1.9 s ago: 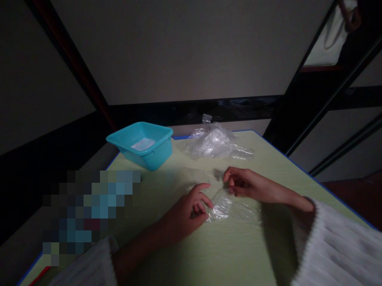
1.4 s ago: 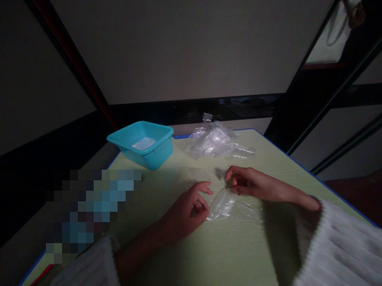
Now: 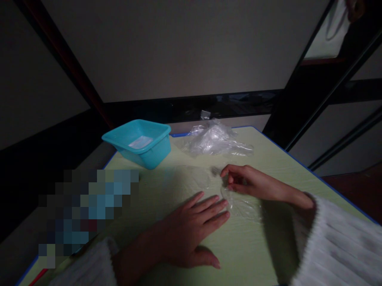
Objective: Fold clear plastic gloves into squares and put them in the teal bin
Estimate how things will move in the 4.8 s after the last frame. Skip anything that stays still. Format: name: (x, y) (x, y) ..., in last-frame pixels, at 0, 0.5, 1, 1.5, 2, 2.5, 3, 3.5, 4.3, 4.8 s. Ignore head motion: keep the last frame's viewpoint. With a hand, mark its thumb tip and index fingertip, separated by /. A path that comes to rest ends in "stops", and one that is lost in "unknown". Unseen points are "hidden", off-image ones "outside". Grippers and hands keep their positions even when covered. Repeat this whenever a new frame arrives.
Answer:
clear plastic glove: (222, 197) (220, 197) (221, 196) (221, 202) (221, 203) (218, 200) (216, 199) (216, 203) (217, 211) (213, 218)
left hand: (223, 269)/(233, 217) (225, 279)/(232, 217) (223, 276)/(230, 214) (215, 260)/(221, 205) (213, 258)/(218, 203) (210, 253)/(214, 202) (204, 227)/(200, 205) (212, 252)/(210, 216) outside/(252, 251) (196, 195)/(202, 175)
right hand: (226, 186)/(222, 182) (223, 191)/(222, 187) (222, 195)/(222, 189) (221, 195)/(222, 191) (222, 196)/(221, 192) (222, 182)/(222, 184) (223, 181)/(217, 183) (222, 181)/(215, 180) (218, 192)/(202, 189) (226, 182)/(212, 179)

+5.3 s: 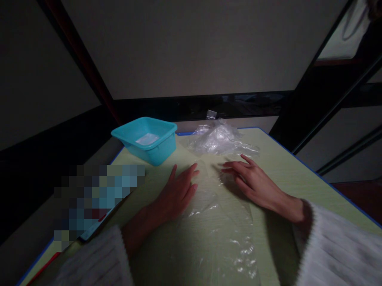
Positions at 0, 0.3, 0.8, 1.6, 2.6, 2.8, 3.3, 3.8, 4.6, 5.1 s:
clear plastic glove: (216, 214) (215, 213) (219, 205) (222, 206) (219, 212) (219, 213) (221, 203) (220, 213) (219, 212) (221, 209)
left hand: (194, 185)/(199, 166) (194, 185)/(200, 169) (228, 262)/(246, 236) (233, 278)/(245, 238) (188, 177)/(190, 161) (188, 177)/(190, 161) (235, 274)/(245, 233) (191, 182)/(198, 167) (207, 208)/(219, 189) outside/(247, 239)
right hand: (235, 178)/(221, 170) (237, 175)/(222, 166) (228, 171)/(218, 160) (219, 168)/(211, 157) (219, 170)/(211, 156) (224, 163)/(216, 151) (221, 169)/(212, 154) (222, 189)/(212, 189) (251, 158)/(239, 160) (242, 164)/(231, 164)

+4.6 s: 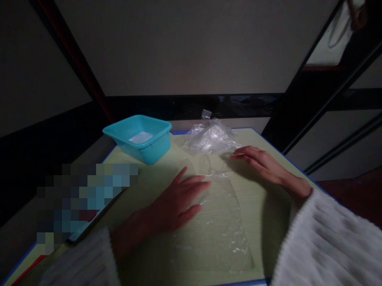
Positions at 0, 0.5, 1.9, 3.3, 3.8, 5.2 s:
left hand: (200, 206)/(212, 187) (226, 280)/(237, 235) outside/(246, 254) (233, 284)/(248, 254) (239, 284)/(244, 253) (224, 275)/(250, 255)
right hand: (242, 157)/(231, 159) (235, 163)/(224, 163) (215, 171)/(204, 164) (198, 176)/(186, 167) (195, 171)/(186, 161) (201, 166)/(190, 157)

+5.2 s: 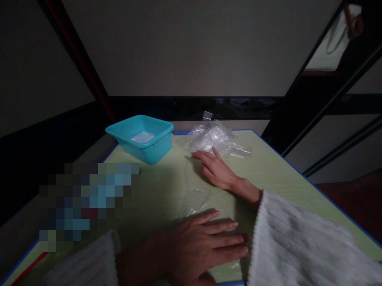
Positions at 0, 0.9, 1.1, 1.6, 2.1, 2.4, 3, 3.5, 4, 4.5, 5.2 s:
clear plastic glove: (213, 207) (216, 213) (215, 212) (213, 212) (213, 212) (213, 211) (214, 210) (214, 210) (213, 211) (214, 211) (211, 198)
left hand: (225, 273)/(250, 254) (205, 232)/(215, 202) (204, 229)/(211, 194) (203, 231)/(207, 194) (203, 233)/(208, 193) (200, 220)/(206, 181) (202, 208)/(213, 189) (203, 208)/(213, 196) (204, 208)/(214, 195) (203, 207)/(214, 192) (198, 188)/(207, 178)
right hand: (203, 166)/(192, 157) (226, 178)/(211, 175) (224, 195)/(206, 187) (227, 213)/(206, 199) (228, 211)/(209, 202) (232, 217)/(221, 215) (266, 277)/(257, 272) (267, 265)/(265, 271) (267, 256)/(261, 266) (253, 237)/(248, 244) (244, 198)/(247, 199)

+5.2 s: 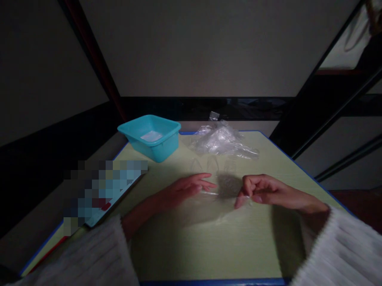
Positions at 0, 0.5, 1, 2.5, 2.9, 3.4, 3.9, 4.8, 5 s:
clear plastic glove: (217, 197) (217, 188) (219, 179) (219, 176) (219, 177) (217, 178) stops
left hand: (205, 186)/(214, 177) (188, 165)/(208, 185) (190, 164)/(199, 164) (203, 181)/(206, 173) (202, 181)/(205, 173) (197, 183)/(195, 163) (193, 183)/(192, 160) (212, 195)/(210, 174) (213, 197)/(212, 175)
right hand: (250, 198)/(253, 200) (247, 176)/(249, 178) (241, 163)/(247, 164) (238, 183)/(239, 171) (238, 185)/(240, 174) (237, 187)/(238, 177) (238, 190)/(235, 179) (218, 189)/(218, 168) (217, 190)/(219, 169)

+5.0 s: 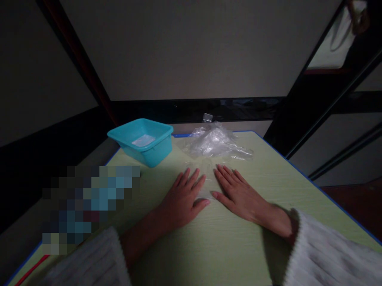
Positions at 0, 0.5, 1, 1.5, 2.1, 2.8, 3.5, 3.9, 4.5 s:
clear plastic glove: (209, 181) (210, 181) (211, 182) (210, 180) (210, 182) (210, 181) (208, 179) (210, 175) (210, 172)
right hand: (211, 194)/(214, 171) (211, 198)/(214, 171) (228, 187)/(218, 167) (227, 203)/(215, 177) (233, 205)/(229, 200) (236, 203)/(233, 205) (236, 196)/(235, 202) (239, 189)/(237, 195) (240, 183)/(237, 186)

